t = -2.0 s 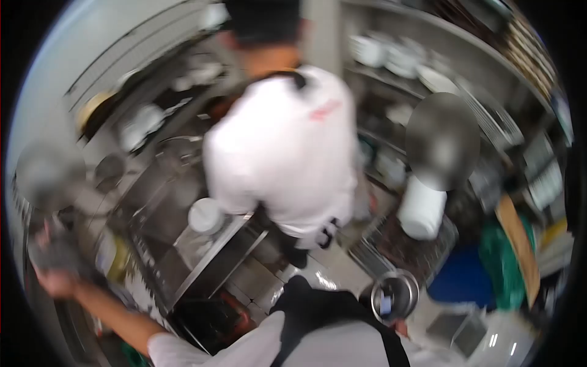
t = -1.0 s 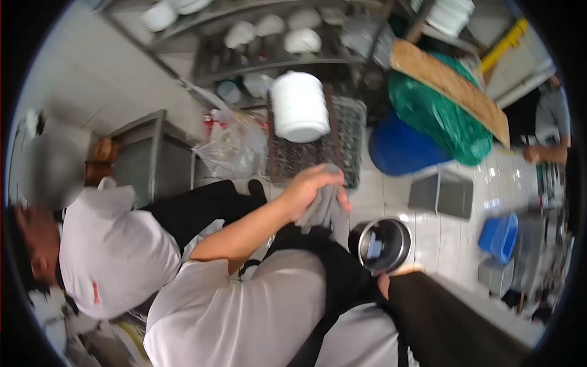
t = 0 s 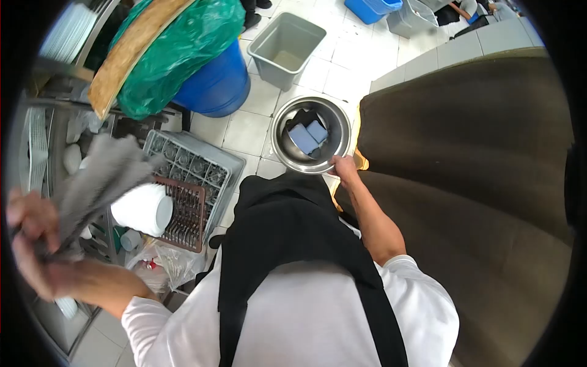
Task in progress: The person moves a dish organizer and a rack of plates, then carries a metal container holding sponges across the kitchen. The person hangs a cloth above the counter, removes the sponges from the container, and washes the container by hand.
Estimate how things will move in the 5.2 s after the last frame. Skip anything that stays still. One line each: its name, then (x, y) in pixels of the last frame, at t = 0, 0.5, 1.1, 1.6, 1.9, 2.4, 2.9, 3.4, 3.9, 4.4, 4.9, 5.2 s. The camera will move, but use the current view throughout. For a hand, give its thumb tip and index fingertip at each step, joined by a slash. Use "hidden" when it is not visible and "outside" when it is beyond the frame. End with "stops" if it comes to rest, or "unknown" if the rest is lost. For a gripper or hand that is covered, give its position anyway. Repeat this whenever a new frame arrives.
round steel container: (311, 134) (353, 98) (396, 65) (409, 32) (417, 26) (428, 22) (442, 32) (459, 37) (476, 44) (488, 57) (486, 63) (488, 68)
gray cloth: (96, 188) hidden hidden hidden hidden hidden outside (471, 10) (468, 22) (475, 31) (468, 29) (464, 28)
blue sponge: (303, 139) (346, 102) (387, 63) (403, 30) (410, 23) (423, 19) (438, 28) (456, 33) (474, 41) (486, 54) (484, 60) (486, 65)
black scouring pad: (299, 121) (344, 87) hidden hidden hidden hidden hidden hidden hidden hidden hidden hidden
right hand: (332, 159)/(331, 161) (372, 119)/(370, 122) (407, 84)/(402, 85) (422, 46)/(420, 49) (425, 38)/(422, 39) (430, 30)/(428, 31) (443, 36)/(440, 37) (458, 40)/(455, 41) (476, 49)/(475, 48) (488, 58)/(486, 59) (488, 66)/(486, 66) (490, 70)/(488, 70)

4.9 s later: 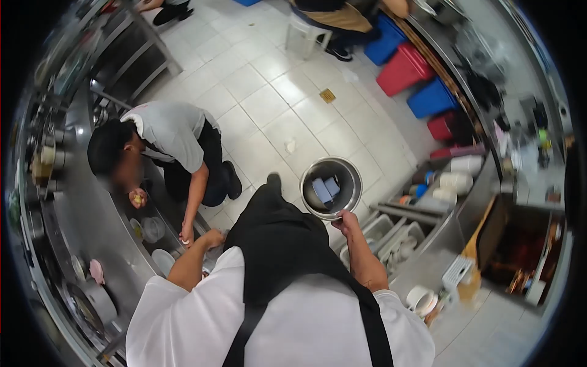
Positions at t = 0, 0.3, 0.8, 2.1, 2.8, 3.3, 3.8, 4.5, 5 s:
round steel container: (331, 188) (344, 157) (338, 86) outside outside outside outside outside outside
gray cloth: (232, 233) (229, 216) (229, 76) (197, 26) outside outside outside outside outside
blue sponge: (322, 191) (336, 162) (333, 92) outside outside outside outside outside outside
left hand: (223, 242)/(221, 240) (236, 207)/(232, 208) (227, 78)/(222, 82) (200, 23)/(198, 27) outside outside outside outside outside
right hand: (338, 213)/(336, 211) (350, 178)/(347, 177) (343, 103)/(341, 106) outside outside outside outside outside outside

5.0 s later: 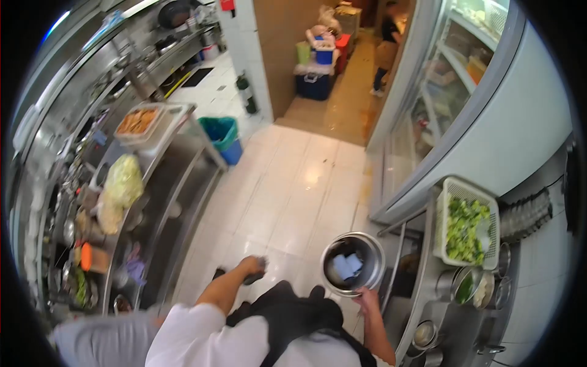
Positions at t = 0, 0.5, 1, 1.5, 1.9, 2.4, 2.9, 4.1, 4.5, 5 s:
round steel container: (353, 264) (344, 169) (299, 113) (249, 72) (232, 63) (210, 60) (204, 60) (214, 44) (208, 38) (203, 31)
gray cloth: (256, 271) (252, 220) (228, 177) (221, 153) (214, 105) hidden hidden hidden hidden (185, 47)
blue sponge: (342, 267) (336, 174) (296, 119) (246, 77) (230, 66) (210, 63) (205, 62) (214, 46) (208, 40) (203, 33)
left hand: (265, 274)/(258, 268) (255, 220)/(253, 221) (233, 174)/(233, 175) (227, 146)/(225, 153) (217, 100)/(217, 105) (214, 106)/(214, 110) (188, 87)/(187, 91) (190, 67)/(190, 70) (194, 63)/(194, 66) (185, 46)/(185, 48)
right hand: (358, 289)/(356, 288) (359, 199)/(356, 200) (319, 130)/(319, 133) (267, 80)/(267, 83) (247, 68)/(246, 70) (221, 65)/(221, 67) (212, 65)/(212, 67) (220, 49)/(220, 50) (216, 41)/(216, 42) (211, 33)/(211, 34)

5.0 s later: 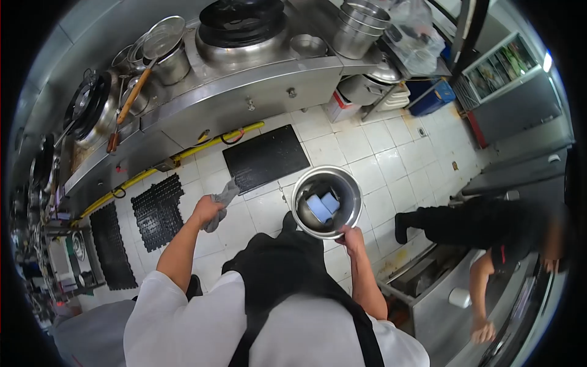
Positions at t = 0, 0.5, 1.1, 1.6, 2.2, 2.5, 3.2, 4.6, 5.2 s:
round steel container: (327, 202) (290, 80) (243, 54) (220, 59) (199, 52) (200, 49) (197, 55) stops
gray cloth: (221, 204) (210, 191) (199, 111) (185, 108) (182, 95) (180, 93) (209, 50) (184, 9) (103, 11)
blue sponge: (318, 208) (286, 94) (247, 71) (229, 75) (207, 68) (205, 68) stops
black scouring pad: (316, 192) (276, 79) (238, 61) (217, 64) hidden hidden hidden hidden hidden
left hand: (221, 207)/(218, 206) (210, 174)/(212, 174) (198, 93)/(198, 96) (184, 81)/(185, 84) (177, 71)/(176, 74) (177, 72)/(176, 75) (200, 32)/(203, 36) (179, 9)/(176, 10) (122, 66)/(121, 68)
right hand: (341, 227)/(339, 229) (316, 94)/(314, 98) (267, 52)/(269, 59) (244, 45)/(249, 55) (216, 41)/(218, 52) (212, 40)/(214, 50) (222, 31)/(215, 44) outside outside

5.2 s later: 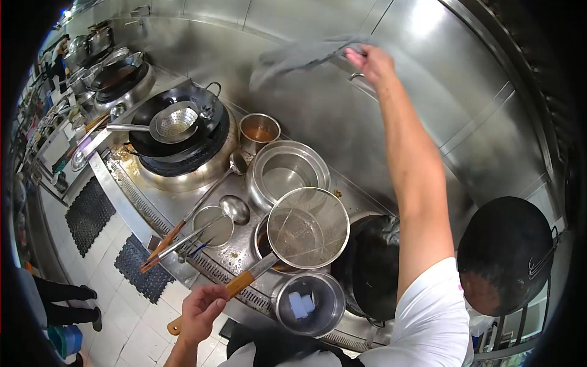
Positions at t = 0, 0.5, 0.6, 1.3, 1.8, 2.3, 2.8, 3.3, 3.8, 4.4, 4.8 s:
gray cloth: (303, 57) (367, 73) (373, 76) (390, 93) (378, 119) stops
left hand: (224, 302)/(221, 290) (234, 282)/(234, 272) (239, 281)/(239, 271) (228, 284)/(228, 273) (180, 268)/(182, 257) unknown
right hand: (362, 46)/(362, 46) (421, 84)/(420, 84) (424, 81)/(423, 80) (427, 95)/(428, 94) (418, 143)/(414, 140) unknown

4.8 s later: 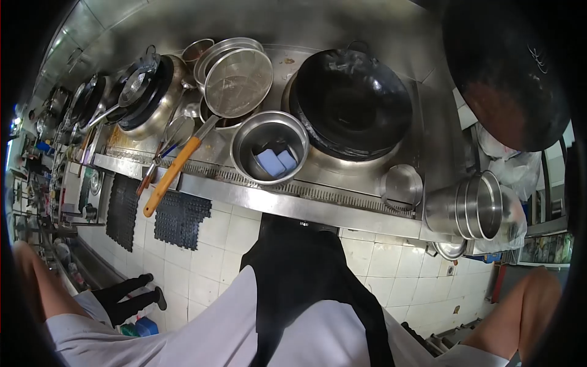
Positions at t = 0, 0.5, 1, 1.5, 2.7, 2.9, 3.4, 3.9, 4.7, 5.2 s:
blue sponge: (271, 162) (271, 162) (271, 162) (271, 162) (271, 162) (271, 162) (271, 162) (271, 162) (269, 161) (260, 138)
black scouring pad: (269, 150) (269, 150) (269, 150) (269, 150) (269, 150) (269, 150) (269, 150) (270, 157) (271, 145) (235, 139)
small steel bowl: hidden hidden hidden hidden (210, 71) (218, 72) (231, 67) stops
left hand: outside/(213, 332) outside/(193, 332) (262, 149)/(254, 149) (261, 143)/(258, 142) (205, 55)/(203, 59) (206, 67)/(204, 67) (212, 53)/(213, 51) (273, 158)/(282, 139) (261, 152)/(261, 138) (242, 140)/(235, 132)
right hand: outside/(362, 363) outside (471, 201)/(461, 193) (361, 216)/(358, 218) (326, 214)/(325, 214) (323, 218)/(323, 220) (321, 210)/(322, 211) (358, 216)/(358, 215) (319, 179)/(319, 173) (256, 135)/(268, 119)

